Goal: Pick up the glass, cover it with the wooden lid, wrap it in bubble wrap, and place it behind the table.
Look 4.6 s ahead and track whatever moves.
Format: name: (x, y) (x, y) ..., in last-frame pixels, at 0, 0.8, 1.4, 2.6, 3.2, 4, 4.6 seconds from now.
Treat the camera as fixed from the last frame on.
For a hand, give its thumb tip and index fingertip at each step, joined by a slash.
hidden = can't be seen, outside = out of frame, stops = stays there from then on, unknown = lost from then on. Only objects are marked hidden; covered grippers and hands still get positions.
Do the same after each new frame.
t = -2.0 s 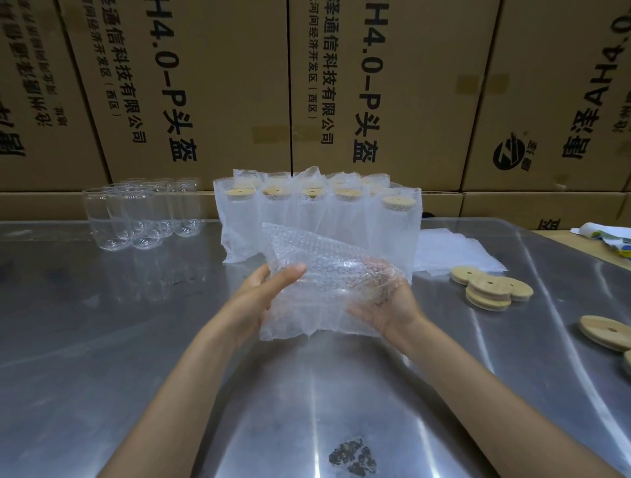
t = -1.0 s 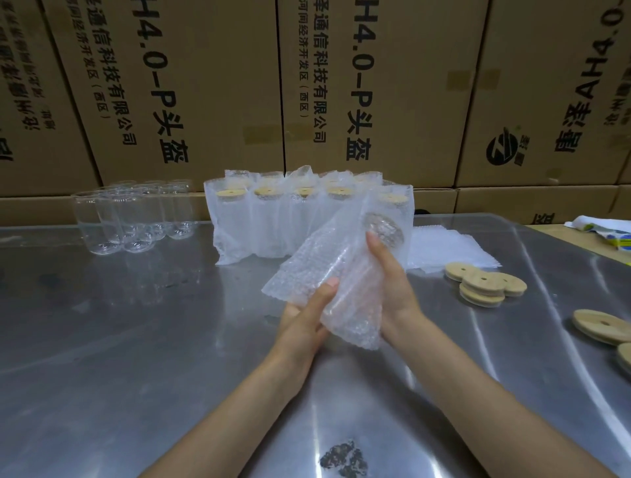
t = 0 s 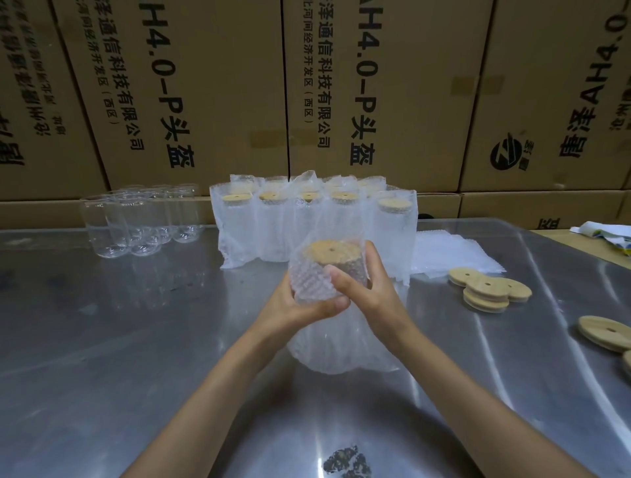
bubble-wrapped glass with wooden lid: (337, 301) (334, 280) (322, 274) (352, 238) stops
left hand: (349, 304)/(340, 259) (305, 273)/(267, 221) (343, 310)/(324, 276) (371, 259)/(342, 241) (366, 266)/(319, 246) (283, 275)/(268, 267) (196, 262)/(177, 251)
right hand: (321, 275)/(333, 248) (305, 310)/(335, 255) (344, 261)/(346, 249) (383, 252)/(409, 237) (387, 261)/(420, 248) (268, 288)/(268, 287) (237, 293)/(240, 292)

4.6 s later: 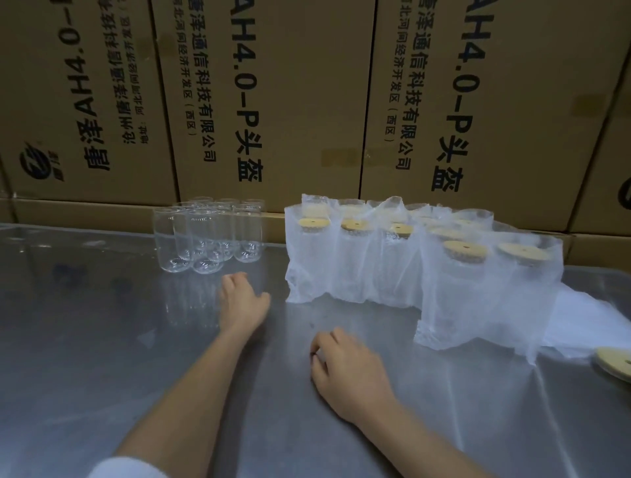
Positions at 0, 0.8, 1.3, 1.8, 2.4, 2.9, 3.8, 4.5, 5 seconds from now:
clear drinking glass: (205, 243) (206, 241) (212, 243) (271, 272) (481, 377) (486, 391) (499, 396) (509, 404) (515, 410)
round wooden lid: outside outside outside outside outside outside outside (574, 361) (501, 300)
left hand: (263, 293)/(243, 277) (220, 250)/(201, 211) (209, 251)/(217, 235) (269, 305)/(282, 289) (502, 385)/(488, 329) (492, 410)/(455, 353) (499, 420)/(457, 358) (507, 424)/(465, 360) (523, 425)/(468, 360)
right hand: (314, 346)/(315, 343) (302, 349)/(296, 337) (304, 347)/(301, 340) (314, 343)/(333, 303) (441, 418)/(478, 340) (481, 420)/(478, 350) (620, 397)/outside (571, 369)/(572, 352) (526, 328)/(515, 298)

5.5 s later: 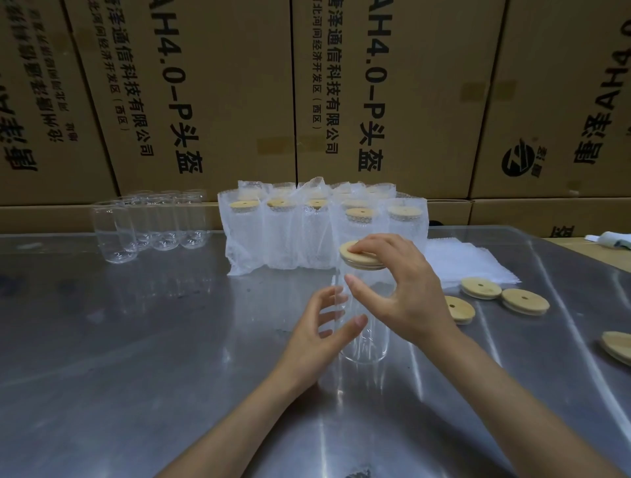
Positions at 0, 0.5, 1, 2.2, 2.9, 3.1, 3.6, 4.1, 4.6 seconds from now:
clear drinking glass: (365, 309) (367, 308) (367, 308) (370, 308) (368, 329) (368, 329) (368, 329) (375, 295) (364, 282)
round wooden lid: (365, 254) (367, 252) (367, 254) (368, 255) (368, 253) (368, 253) (367, 251) (386, 244) (416, 270)
bubble wrap bag: hidden (467, 259) (467, 259) (466, 263) (350, 213) (330, 234) (290, 248) (269, 279) (262, 297)
left hand: (365, 319)/(346, 288) (374, 338)/(349, 293) (374, 338)/(351, 291) (376, 339)/(354, 294) (363, 300)/(325, 251) (354, 299)/(333, 253) (289, 273)/(292, 270) (304, 308)/(304, 303) (297, 314)/(302, 320)
right hand: (349, 273)/(351, 249) (387, 257)/(382, 228) (438, 282)/(436, 274) (476, 262)/(474, 270) (366, 250)/(362, 247) (331, 269)/(350, 248) (344, 277)/(366, 235) (359, 259)/(399, 237) (399, 252)/(397, 255)

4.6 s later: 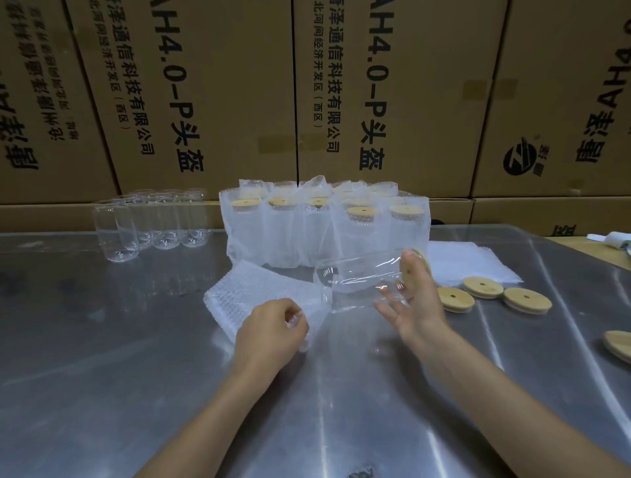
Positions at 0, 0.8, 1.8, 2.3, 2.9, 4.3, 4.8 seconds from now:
clear drinking glass: (367, 281) (343, 295) (330, 295) (329, 298) (307, 272) (352, 307) (335, 311)
round wooden lid: (418, 269) (387, 281) (382, 290) (380, 292) (340, 236) (350, 249) (330, 257)
bubble wrap bag: (264, 296) (245, 305) (323, 296) (322, 297) (299, 275) (351, 312) (339, 313)
left hand: (299, 312)/(304, 319) (316, 287)/(317, 286) (295, 273)/(297, 279) (310, 288)/(296, 272) (273, 264)/(302, 260) (362, 336)/(345, 289) (359, 313)/(327, 251)
right hand: (401, 250)/(399, 254) (371, 260)/(371, 265) (365, 274)/(356, 276) (354, 278)/(342, 282) (328, 280)/(336, 278) (331, 287)/(335, 258) (321, 286)/(337, 236)

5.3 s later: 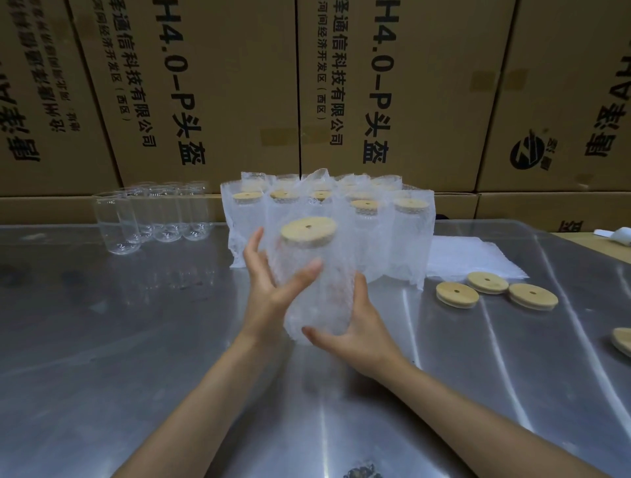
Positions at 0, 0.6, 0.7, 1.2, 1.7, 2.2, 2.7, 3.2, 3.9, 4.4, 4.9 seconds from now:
clear drinking glass: (315, 283) (308, 275) (296, 268) (307, 244) (322, 240) stops
round wooden lid: (309, 231) (296, 228) (287, 223) (305, 208) (321, 204) stops
bubble wrap bag: (315, 283) (313, 275) (303, 268) (311, 244) (324, 240) (321, 239) stops
clear drinking glass: (118, 224) (118, 224) (118, 224) (118, 224) (118, 224) (118, 224) (118, 224) (118, 224) (116, 221) (128, 225) (225, 243)
left hand: (329, 272)/(271, 223) (331, 298)/(315, 273) (327, 282)/(300, 261) (330, 254)/(294, 242) (341, 252)/(305, 236) (342, 253)/(296, 237) (299, 281)/(283, 258) (152, 244)/(129, 222) (126, 220)/(110, 189) (118, 231)/(130, 220) (213, 260)/(222, 248)
right hand: (298, 327)/(332, 271) (321, 314)/(338, 268) (337, 295)/(362, 257) (367, 261)/(427, 236) (362, 257)/(423, 234) (369, 256)/(423, 234) (297, 294)/(296, 279) (251, 308)/(254, 290) (243, 318)/(251, 321) (247, 309)/(249, 290) (265, 297)/(287, 258)

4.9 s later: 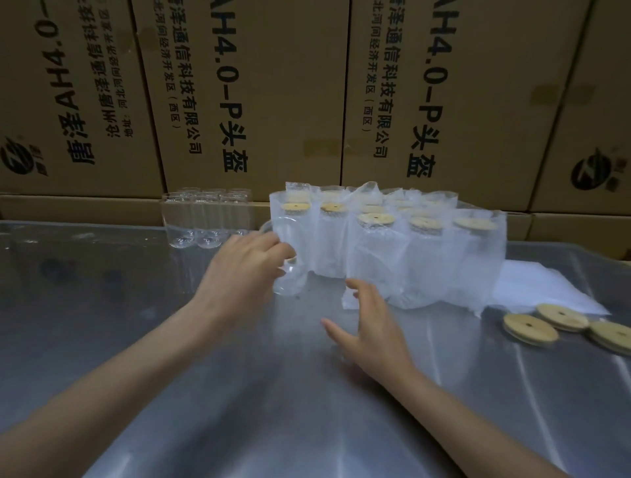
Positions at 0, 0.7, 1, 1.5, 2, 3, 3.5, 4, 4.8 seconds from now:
clear drinking glass: (284, 258) (444, 311) (434, 319) (430, 323) (430, 325) (432, 330) (433, 332) (436, 332) (440, 335)
round wooden lid: (530, 328) (530, 328) (530, 328) (530, 328) (491, 327) (431, 262) (434, 269) (432, 267) (435, 272)
left hand: (272, 275)/(283, 264) (482, 339)/(408, 255) (470, 357)/(427, 308) (465, 355)/(420, 308) (458, 355)/(421, 309) (468, 358)/(425, 310) (466, 360)/(423, 308) (472, 364)/(428, 317) (475, 369)/(433, 315)
right hand: (321, 318)/(344, 277) (427, 361)/(454, 299) (440, 367)/(449, 310) (454, 356)/(450, 302) (479, 332)/(487, 321) (444, 272)/(428, 256) (427, 287)/(430, 267) (511, 310)/(507, 301) (515, 302)/(507, 299)

